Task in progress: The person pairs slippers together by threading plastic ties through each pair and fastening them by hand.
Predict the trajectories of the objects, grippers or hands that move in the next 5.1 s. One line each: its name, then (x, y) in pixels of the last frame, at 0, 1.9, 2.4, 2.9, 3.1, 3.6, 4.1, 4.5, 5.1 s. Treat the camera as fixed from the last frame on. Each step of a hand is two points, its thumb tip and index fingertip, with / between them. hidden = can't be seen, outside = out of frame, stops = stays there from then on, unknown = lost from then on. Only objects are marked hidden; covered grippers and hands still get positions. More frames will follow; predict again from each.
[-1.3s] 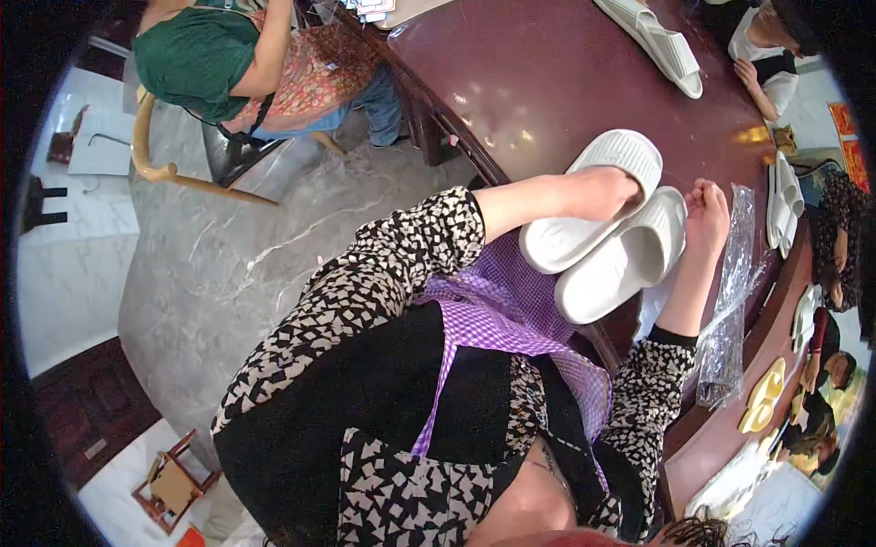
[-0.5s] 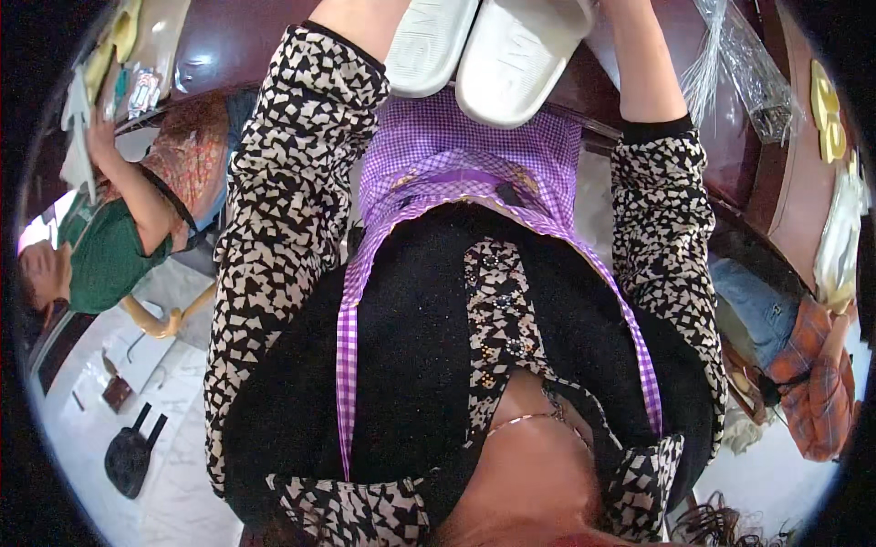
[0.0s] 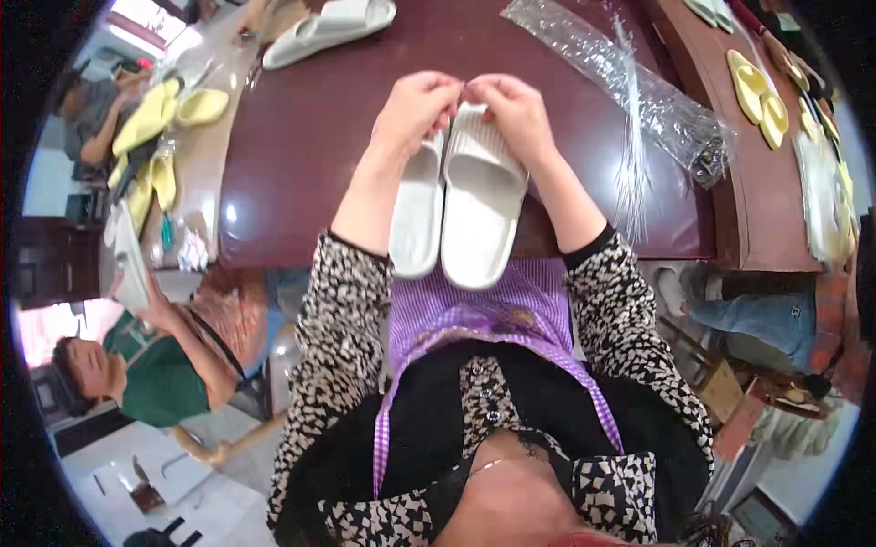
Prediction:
white slipper: (418, 205) (418, 205) (418, 205) (418, 205) (418, 205) (558, 119) hidden hidden hidden
white slipper: (482, 198) (482, 198) (482, 198) (482, 198) (505, 174) (608, 66) hidden hidden hidden
white slipper: hidden (289, 175) (289, 175) (289, 175) (289, 175) (289, 175) (301, 166) (299, 190) (366, 170)
white slipper: hidden (305, 114) (305, 114) (305, 114) (305, 114) (305, 114) (306, 113) (313, 112) (443, 95)
left hand: (460, 87)/(463, 89) (462, 99)/(461, 109) (468, 97)/(467, 105) (361, 114)/(359, 105) (374, 142)/(383, 139) (344, 168)/(350, 156) (284, 211)/(286, 202) (274, 237)/(276, 215) (317, 229)/(322, 209)
right hand: (482, 86)/(472, 83) (477, 100)/(475, 98) (479, 102)/(477, 99) (486, 181)/(481, 169) (455, 176)/(475, 170) (617, 94)/(616, 90) (728, 69)/(720, 62) (521, 100)/(514, 90) (502, 61)/(493, 71)

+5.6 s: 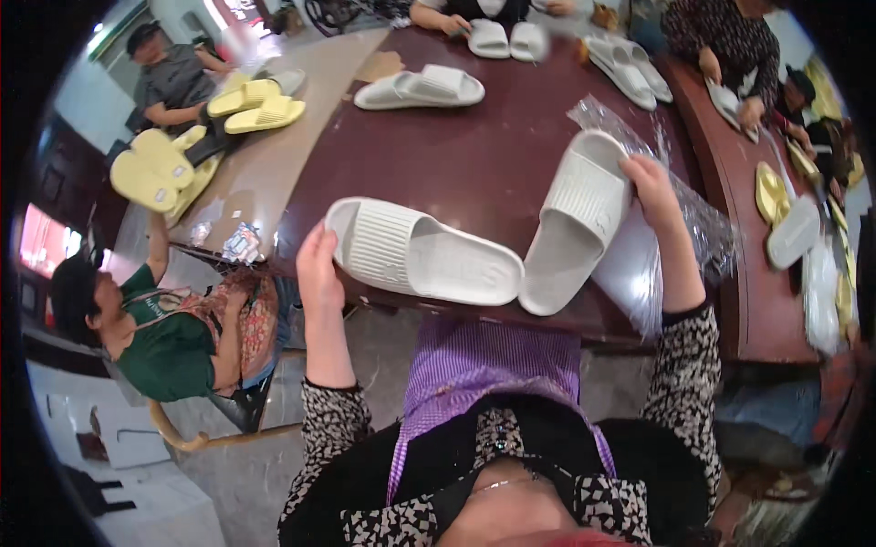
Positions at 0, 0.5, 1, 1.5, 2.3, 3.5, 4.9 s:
white slipper: (422, 254) (472, 216) stops
white slipper: (576, 222) (537, 216) stops
bundle of plastic ties: (664, 220) (664, 220) (664, 220) (664, 224) (657, 232) (667, 197) (660, 219)
left hand: (330, 232)/(332, 217) (453, 148)/(444, 133) (488, 215)/(488, 204) (512, 263)/(516, 250) (603, 269)/(605, 254) (649, 227)/(644, 227) (461, 222)/(461, 228)
right hand: (623, 162)/(613, 168) (587, 164)/(589, 152) (669, 237)/(672, 236) (666, 232)/(669, 233) (658, 237)/(660, 236) (649, 228)/(655, 228) (665, 216)/(669, 216)

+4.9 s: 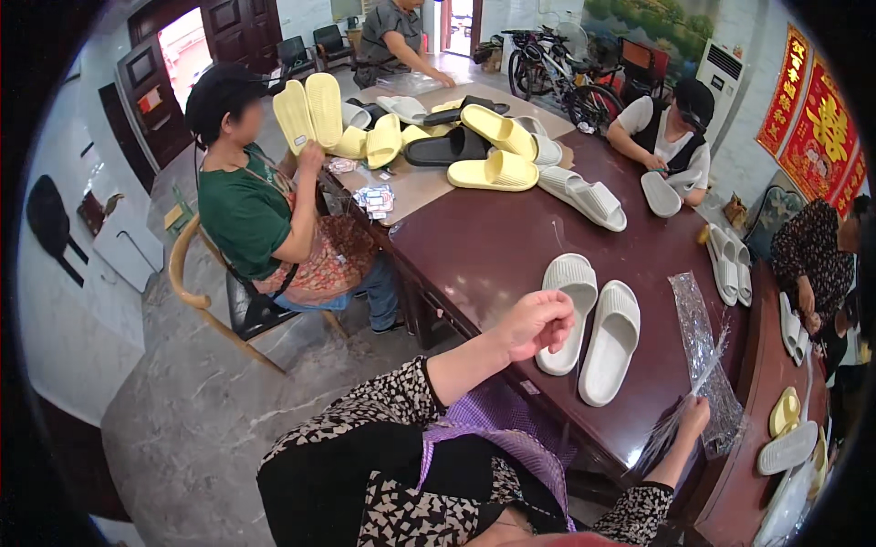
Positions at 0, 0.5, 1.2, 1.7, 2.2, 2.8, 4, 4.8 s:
thin plastic tie: (565, 280) (606, 329) (583, 355) (566, 397) (559, 404) (572, 372) (582, 352) (587, 332)
left hand: (570, 305)/(567, 309) (589, 303)/(591, 305) (573, 329)/(575, 333) (560, 371)/(559, 379) (555, 376)/(554, 385) (571, 349)/(569, 355) (573, 335)/(572, 340) (577, 310)/(577, 314)
right hand: (696, 398)/(698, 400) (621, 368)/(623, 355) (590, 364)/(593, 363) (575, 406)/(580, 400) (564, 415)/(571, 413) (578, 384)/(583, 385) (593, 362)/(596, 366) (598, 345)/(599, 347)

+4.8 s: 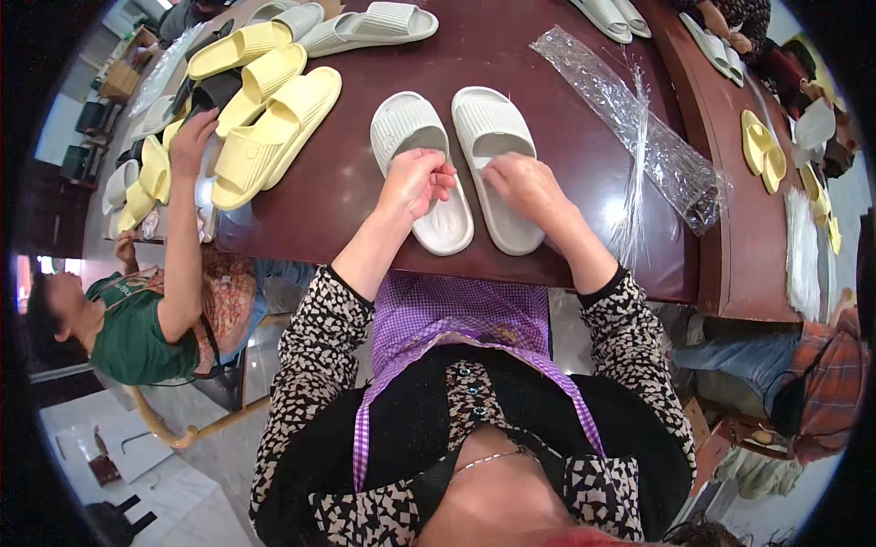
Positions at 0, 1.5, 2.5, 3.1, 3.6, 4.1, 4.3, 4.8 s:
thin plastic tie: (469, 170) (424, 113) (444, 92) (438, 97) (438, 111) (437, 111) (446, 117) (445, 112)
left hand: (441, 155)/(445, 158) (443, 147)/(449, 148) (446, 95)/(449, 94) (429, 99)/(436, 101) (428, 105)/(435, 109) (428, 108)/(433, 112) stops
right hand: (492, 176)/(496, 176) (422, 87)/(424, 85) (450, 85)/(447, 91) (452, 101)/(446, 103) (445, 114)/(442, 111) (445, 115)/(442, 112) (454, 121)/(451, 118) (451, 114)/(451, 112)

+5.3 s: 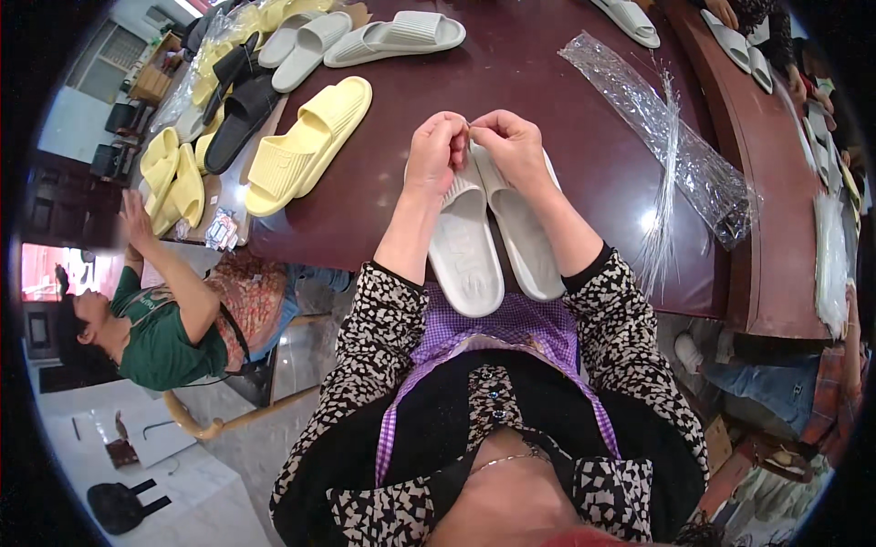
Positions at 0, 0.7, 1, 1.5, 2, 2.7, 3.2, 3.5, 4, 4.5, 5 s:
white slipper: (460, 235) (460, 235) (460, 235) (460, 235) (460, 235) (602, 150) (770, 133) stops
white slipper: (521, 223) (521, 223) (521, 223) (521, 223) (521, 223) (655, 139) (805, 195) stops
yellow slipper: (285, 167) (285, 167) (285, 167) (285, 167) (285, 167) (285, 167) (285, 167) (287, 167) (424, 193) (390, 211) (417, 185)
yellow slipper: (333, 118) (333, 118) (333, 118) (333, 118) (333, 118) (333, 118) (333, 118) (335, 120) (529, 161) (570, 207) (523, 197)
left hand: (458, 124)/(463, 128) (457, 123)/(462, 128) (464, 125)/(465, 129) (472, 127)/(474, 132) (415, 116)/(415, 109) (377, 161)/(375, 155) (266, 207)/(273, 206) (268, 197)/(275, 194) (364, 213)/(373, 198) (317, 152)/(330, 139) (393, 173)/(385, 154)
right hand: (476, 129)/(474, 128) (475, 131)/(473, 128) (476, 130)/(475, 128) (481, 130)/(479, 128) (515, 129)/(509, 124) (641, 124)/(650, 143) (723, 164)/(716, 164) (558, 191)/(549, 187) (567, 174)/(545, 177) (608, 154)/(596, 151) (661, 196)/(671, 191)

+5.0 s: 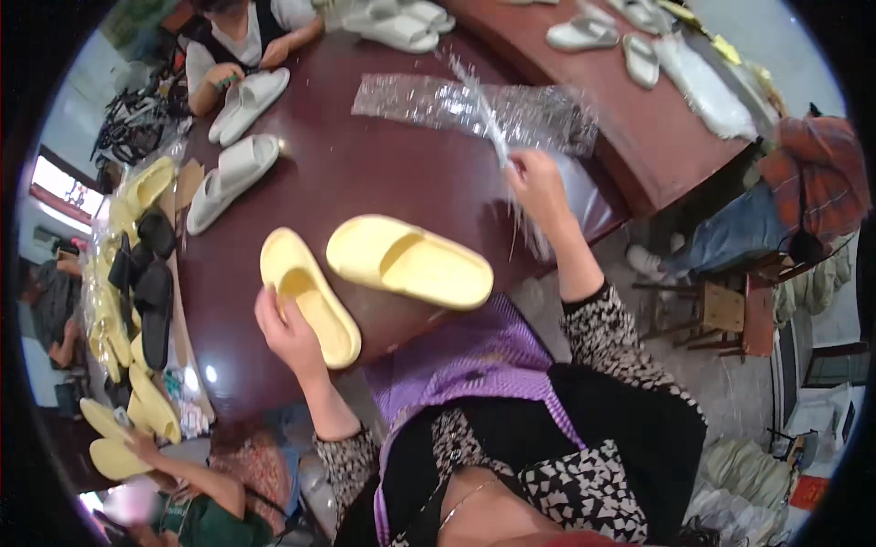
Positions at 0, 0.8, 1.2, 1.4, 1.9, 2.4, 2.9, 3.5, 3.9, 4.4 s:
bundle of plastic ties: (497, 144) (495, 161) (494, 161) (493, 171) (491, 181) (476, 167) (491, 154) stops
thin plastic tie: hidden hidden hidden hidden (494, 232) (478, 222) (452, 233) (389, 237) (396, 233) (405, 228)
left hand: (283, 300)/(269, 288) (377, 286)/(370, 273) (466, 271)/(461, 253) (495, 255)/(491, 241) (493, 245)/(496, 249) (480, 243)/(484, 243) (421, 295)/(424, 295) (361, 337)/(368, 335) (412, 313)/(423, 312) (410, 263)/(421, 260)
right hand: (508, 167)/(514, 156) (522, 184)/(528, 186) (512, 186)/(511, 183) (505, 193)/(504, 180) (491, 200)/(492, 191) (479, 189)/(467, 173) (490, 160)/(483, 148) (493, 154)/(487, 139) (431, 260)/(411, 252) (443, 256)/(428, 253)

